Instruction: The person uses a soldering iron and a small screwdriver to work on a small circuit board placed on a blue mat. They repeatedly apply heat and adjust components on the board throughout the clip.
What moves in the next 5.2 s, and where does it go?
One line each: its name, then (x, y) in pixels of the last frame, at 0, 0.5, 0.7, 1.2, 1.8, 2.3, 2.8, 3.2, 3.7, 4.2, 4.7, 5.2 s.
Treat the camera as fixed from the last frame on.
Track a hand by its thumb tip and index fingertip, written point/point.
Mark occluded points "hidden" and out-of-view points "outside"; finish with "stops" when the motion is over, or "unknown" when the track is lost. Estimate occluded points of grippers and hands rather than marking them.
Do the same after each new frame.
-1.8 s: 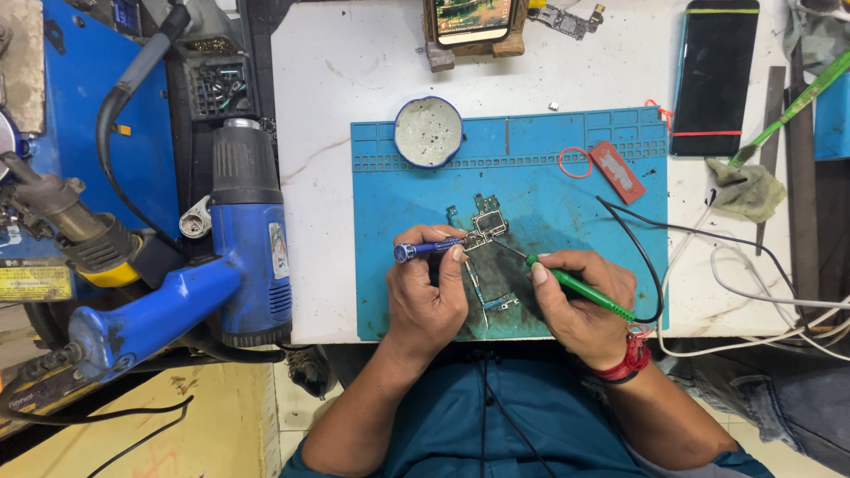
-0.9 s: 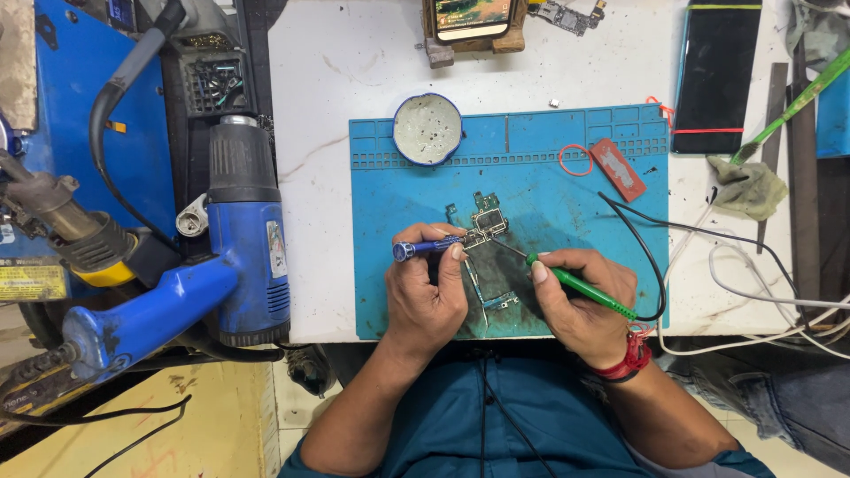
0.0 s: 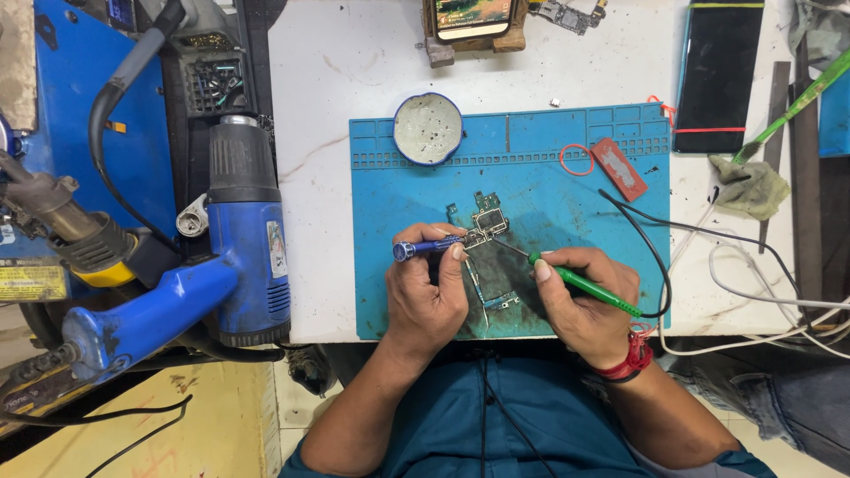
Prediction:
green soldering iron: (574, 279) (574, 279) (574, 279) (577, 279) (575, 278) (576, 278) (575, 279) (575, 279) (575, 279) (575, 279) (582, 294) (574, 307)
right hand: (543, 261)/(549, 255) (542, 262)/(548, 255) (543, 262)/(548, 255) (544, 260)/(551, 255) (543, 260)/(550, 254) (544, 260)/(551, 254) (544, 259)/(550, 255) (543, 260)/(550, 255) (542, 261)/(550, 254) (542, 260)/(549, 253) (555, 274)/(565, 265) (543, 290)/(553, 275)

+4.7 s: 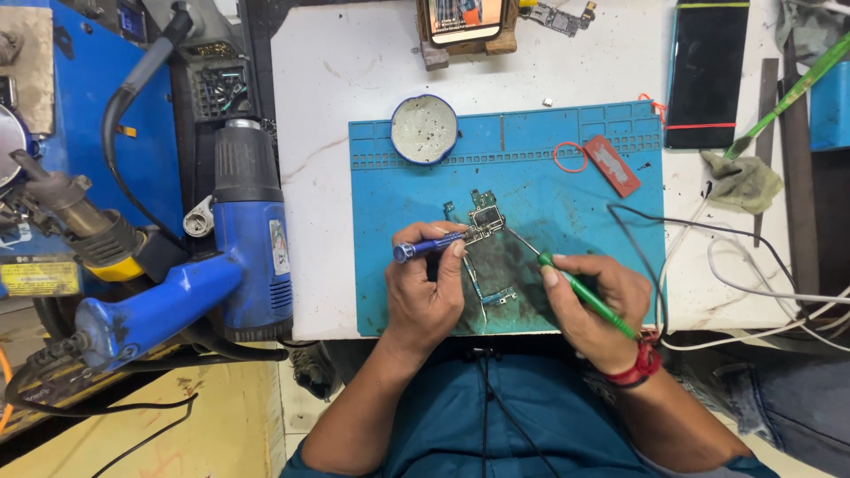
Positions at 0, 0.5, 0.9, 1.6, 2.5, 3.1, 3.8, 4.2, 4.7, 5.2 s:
green soldering iron: (579, 288) (571, 301) (567, 298) (566, 297) (568, 298) (570, 297) (572, 298) (608, 286) (702, 254) (706, 254)
right hand: (552, 269)/(562, 259) (541, 285)/(550, 270) (538, 281)/(546, 268) (537, 282)/(546, 269) (540, 281)/(548, 267) (542, 279)/(550, 268) (544, 278)/(551, 268) (587, 267)/(592, 256) (686, 221)/(687, 225) (684, 221)/(677, 228)

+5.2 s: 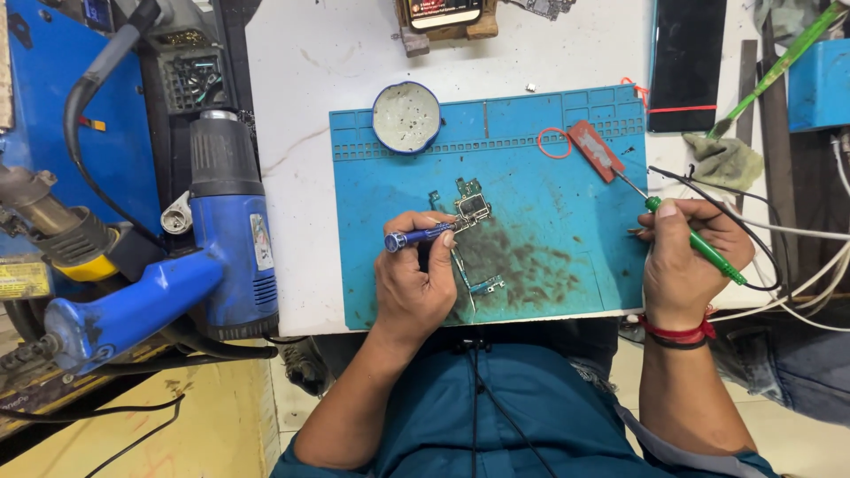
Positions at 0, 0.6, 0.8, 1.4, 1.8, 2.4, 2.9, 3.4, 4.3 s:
green soldering iron: (691, 236) (566, 281) (563, 278) (558, 274) (557, 275) (556, 274) (553, 274) (551, 277) (606, 178)
flat red rectangular case: (596, 151) (596, 151) (596, 151) (596, 151) (596, 151) (596, 151) (596, 151) (596, 151) (578, 146)
right hand: (668, 203)/(662, 211) (532, 257)/(540, 244) (528, 250)/(538, 240) (522, 247)/(532, 239) (522, 249)/(530, 241) (521, 250)/(529, 242) (517, 250)/(525, 241) (517, 253)/(525, 244) (571, 159)/(584, 117)

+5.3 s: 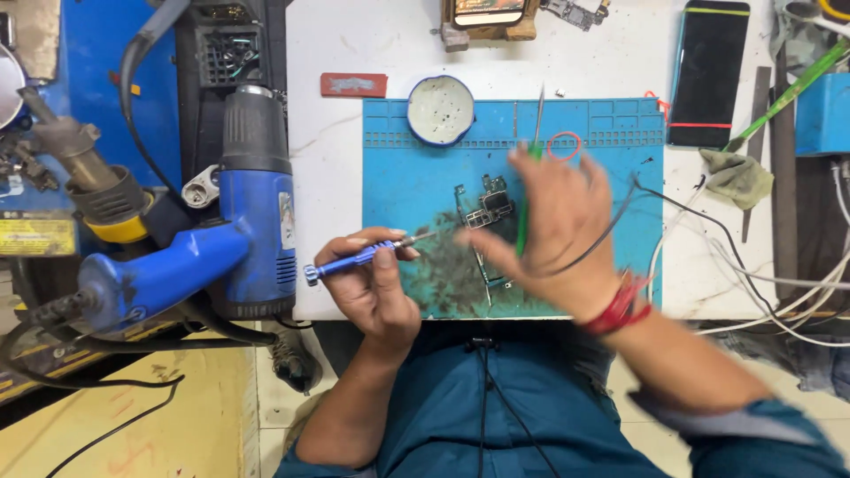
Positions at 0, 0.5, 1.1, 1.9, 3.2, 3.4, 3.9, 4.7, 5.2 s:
green soldering iron: (529, 186) (503, 222) (581, 256) (583, 254) (573, 264) stops
small blue screwdriver: (367, 255) (385, 217) (427, 218) (445, 224) stops
left hand: (384, 250)/(357, 239) (408, 215)/(388, 203) (456, 218)/(439, 206) (472, 221)/(455, 211) stops
right hand: (457, 231)/(508, 143) (484, 236)/(479, 187) (558, 241)/(557, 225) (548, 229)/(556, 230) (540, 239)/(550, 238) (538, 240)/(549, 237) (541, 241)/(551, 238) stops

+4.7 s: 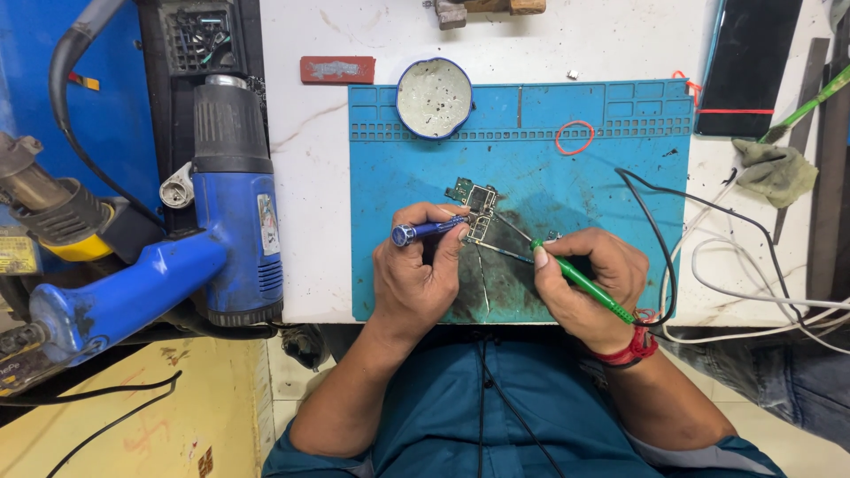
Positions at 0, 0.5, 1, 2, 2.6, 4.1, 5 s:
green soldering iron: (574, 275) (576, 280) (587, 263) (593, 264) (581, 259) stops
right hand: (539, 247)/(551, 247) (539, 251)/(551, 251) (548, 234)/(550, 211) (563, 239)/(567, 228) (545, 235)/(553, 230) (543, 224)/(550, 222) (536, 212)/(545, 207)

